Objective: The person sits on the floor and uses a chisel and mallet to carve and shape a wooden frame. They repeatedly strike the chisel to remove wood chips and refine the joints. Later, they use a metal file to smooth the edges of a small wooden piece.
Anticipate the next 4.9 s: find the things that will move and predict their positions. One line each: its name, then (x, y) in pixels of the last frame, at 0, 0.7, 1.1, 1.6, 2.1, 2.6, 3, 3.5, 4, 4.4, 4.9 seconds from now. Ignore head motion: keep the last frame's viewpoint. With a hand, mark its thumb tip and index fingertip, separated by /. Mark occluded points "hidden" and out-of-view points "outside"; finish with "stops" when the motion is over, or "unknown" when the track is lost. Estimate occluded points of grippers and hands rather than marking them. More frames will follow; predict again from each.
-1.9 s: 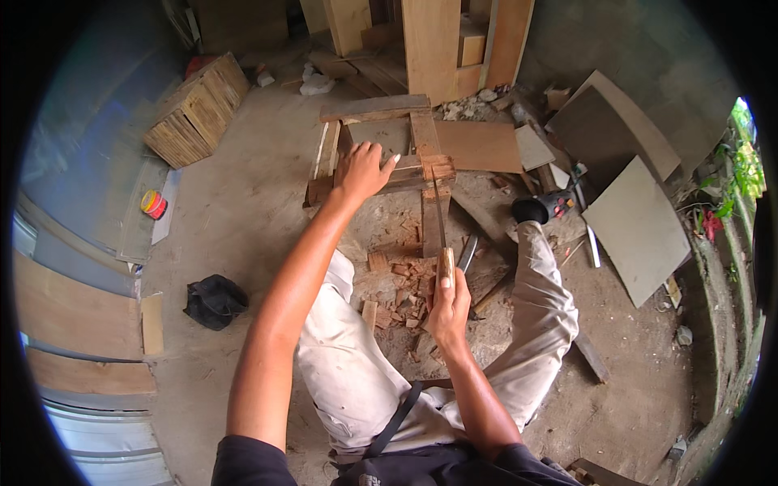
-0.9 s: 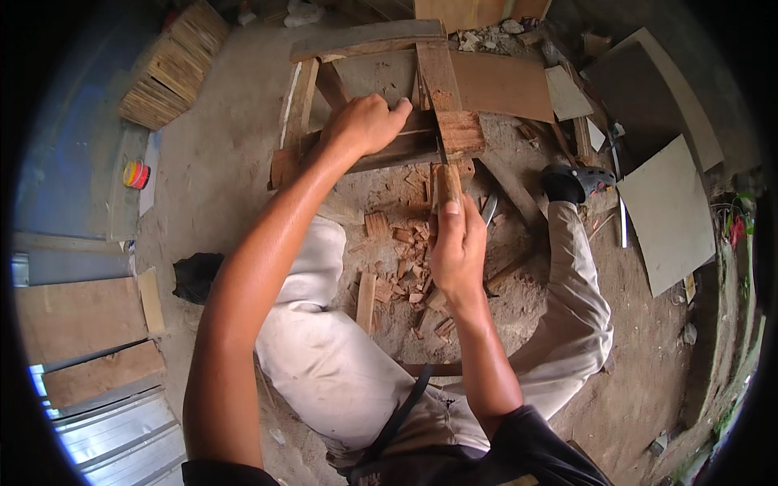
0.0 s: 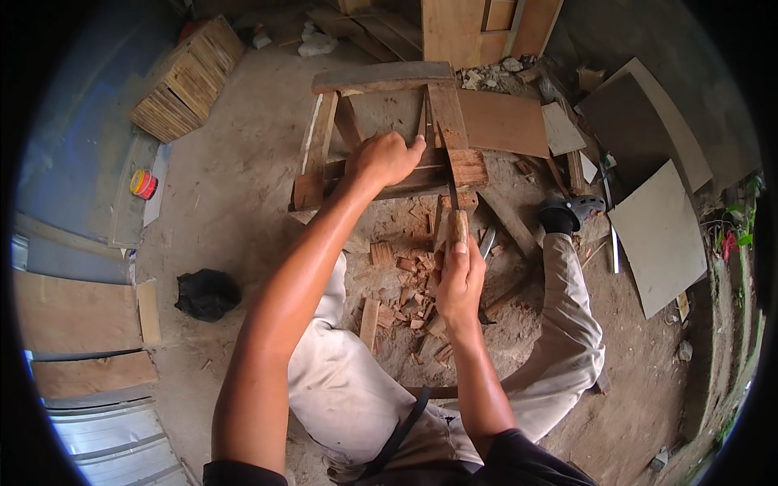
hand saw with wooden handle: (456, 204) (465, 275) (459, 272) (463, 285) (461, 273) (467, 255) (469, 268) (460, 224) (438, 247) (504, 278) (535, 298)
wooden beam with notched ends: (391, 175) (390, 178) (392, 180) (391, 178) (391, 179) (390, 177) (390, 179) (392, 179) (382, 158) (385, 155) (380, 124)
left hand: (422, 140)/(394, 166) (420, 142)/(392, 166) (421, 140)/(385, 169) (420, 139)/(389, 167) (422, 141)/(393, 172) (421, 140)/(391, 170) (424, 139)/(393, 171) (421, 143)/(391, 173) (407, 117)/(385, 151) (426, 136)/(382, 145) (428, 159)/(394, 111)
right hand: (466, 263)/(448, 256) (468, 311)/(445, 296) (452, 312)/(443, 307) (457, 316)/(448, 320) (455, 308)/(445, 310) (460, 291)/(449, 304) (466, 311)/(452, 313) (455, 274)/(443, 285) (421, 313)/(427, 306) (491, 337)/(475, 328) (518, 344)/(506, 328)

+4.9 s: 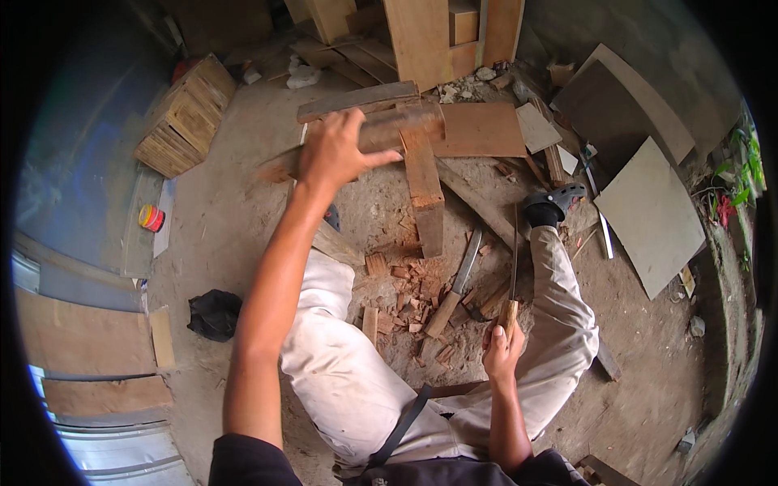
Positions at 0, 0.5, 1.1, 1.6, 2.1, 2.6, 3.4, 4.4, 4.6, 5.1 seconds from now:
hand saw with wooden handle: (514, 282) (494, 280) (444, 267) (420, 240) (419, 257) (419, 240) (424, 308) (472, 307) (445, 263) (415, 224)
wooden beam with notched ends: (353, 143) (357, 165) (362, 187) stops
left hand: (396, 168)/(363, 131) (390, 185)/(369, 142) (397, 161)/(355, 179) (389, 153)/(356, 181) (385, 157)/(356, 183) (381, 155)/(357, 176) (379, 152)/(361, 171) (395, 205)/(378, 157) stops
right hand: (500, 326)/(492, 316) (481, 328)/(476, 327) (437, 321)/(431, 317) (409, 272)/(412, 284) (408, 289)/(410, 292) (409, 273)/(411, 285) (419, 340)/(418, 344) (450, 350)/(474, 312) (428, 308)/(448, 271) (405, 257)/(422, 223)

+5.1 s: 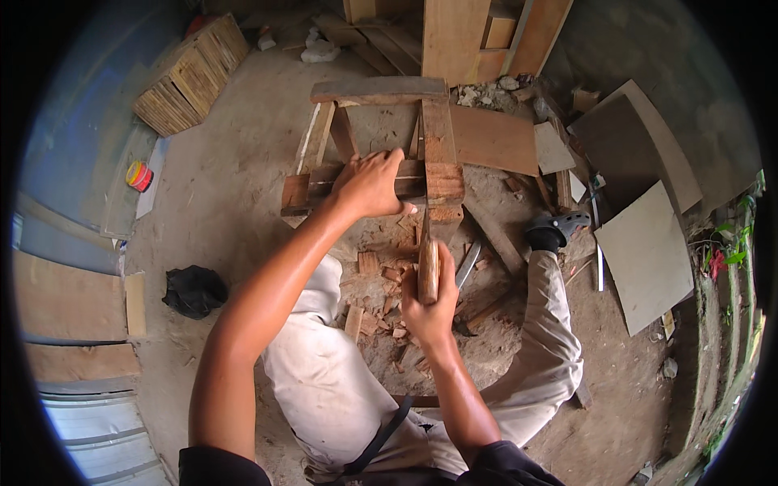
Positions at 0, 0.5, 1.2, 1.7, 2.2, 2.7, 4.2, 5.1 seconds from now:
hand saw with wooden handle: (428, 237) (438, 287) (432, 282) (433, 282) (433, 282) (436, 283) (441, 234) (424, 246)
left hand: (410, 209)/(395, 159) (411, 206)/(396, 157) (393, 155)/(386, 154) (392, 132)/(388, 137) (320, 157)/(317, 155) (324, 153)/(321, 152) (414, 151)/(393, 173) (417, 155)/(393, 178)
right hand: (411, 270)/(435, 237) (424, 327)/(443, 295) (422, 318)/(441, 286) (423, 317)/(440, 285) (424, 317)/(441, 285) (425, 313)/(441, 284) (425, 277)/(446, 240) (431, 263)/(431, 239)

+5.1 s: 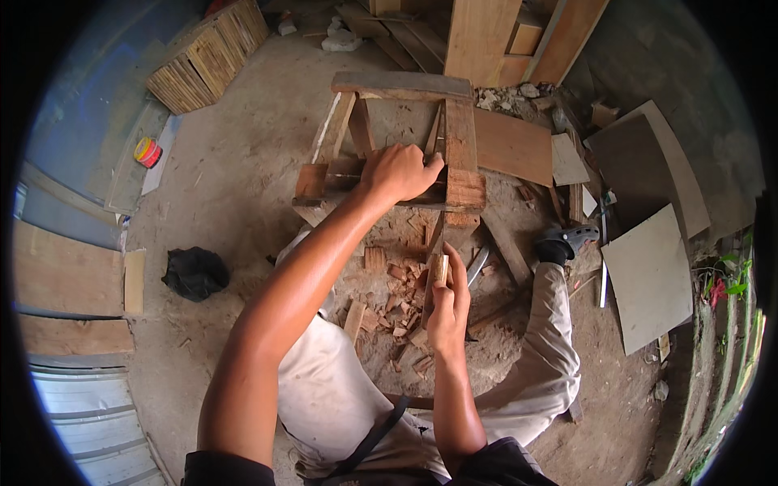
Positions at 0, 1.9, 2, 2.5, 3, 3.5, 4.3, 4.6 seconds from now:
hand saw with wooden handle: (439, 249) (433, 222) (434, 224) (436, 227) (436, 251) (439, 262) (437, 219) (437, 260)
left hand: (438, 156)/(411, 176) (417, 153)/(393, 169) stops
right hand: (445, 268)/(446, 242) (437, 244)/(424, 268) (435, 252)/(422, 272) (438, 256)/(421, 267) (439, 266)/(423, 276) (444, 275)/(426, 291) (445, 247)/(429, 273) (433, 276)/(423, 296)

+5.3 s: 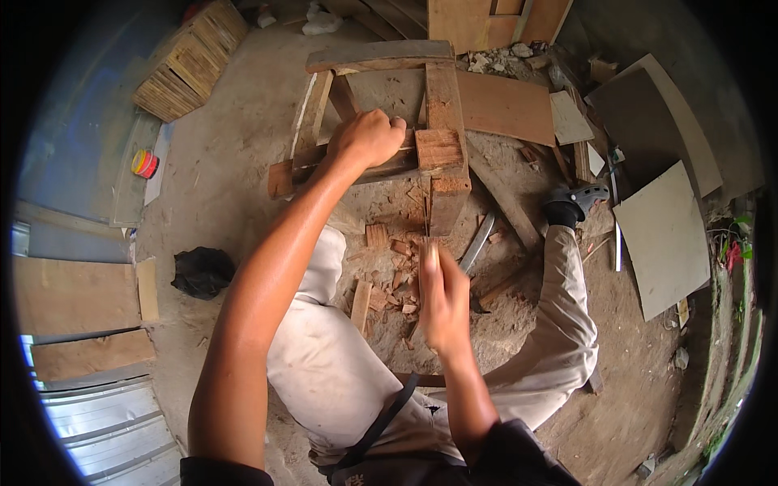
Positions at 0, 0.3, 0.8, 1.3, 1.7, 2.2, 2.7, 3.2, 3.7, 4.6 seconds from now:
hand saw with wooden handle: (429, 237) (425, 184) (425, 196) (427, 209) (422, 179) (429, 200) (433, 235) (437, 249) (431, 252) (430, 263)
right hand: (425, 247)/(416, 259) (434, 214)/(419, 235) (437, 218)/(423, 243) (432, 231)/(422, 251) (422, 204)/(421, 234) (426, 225)/(423, 245) (424, 236)/(421, 263) (429, 253)/(421, 265) (431, 251)/(415, 267) (425, 262)/(413, 271)

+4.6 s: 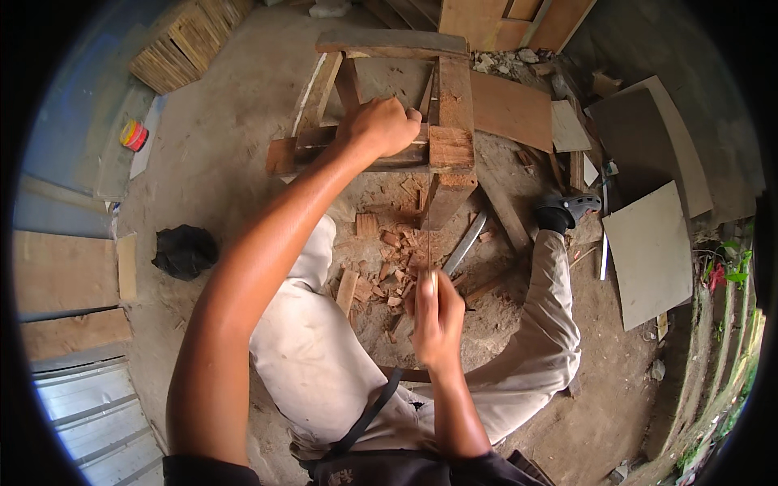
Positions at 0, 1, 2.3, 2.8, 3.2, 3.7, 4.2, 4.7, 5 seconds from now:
hand saw with wooden handle: (429, 258) (430, 251) (435, 346) (462, 332) (504, 303) (434, 261) (430, 197) (429, 216) (434, 223)
wooden beam with notched ends: (371, 147) (372, 147) (370, 143) (367, 131) (369, 133) (372, 144) stops
left hand: (412, 117)/(391, 135) (410, 104)/(387, 129) (428, 106)/(404, 118) (385, 156)/(402, 108) (387, 156)/(404, 110) (387, 166)/(405, 112) (382, 171)/(400, 117) stops
right hand: (426, 256)/(410, 264) (433, 248)/(413, 258) (414, 353)/(439, 337) (438, 356)/(471, 325) (471, 344)/(514, 304) (410, 310)/(443, 258) (407, 263)/(439, 206) (402, 276)/(438, 214) (408, 290)/(441, 224)

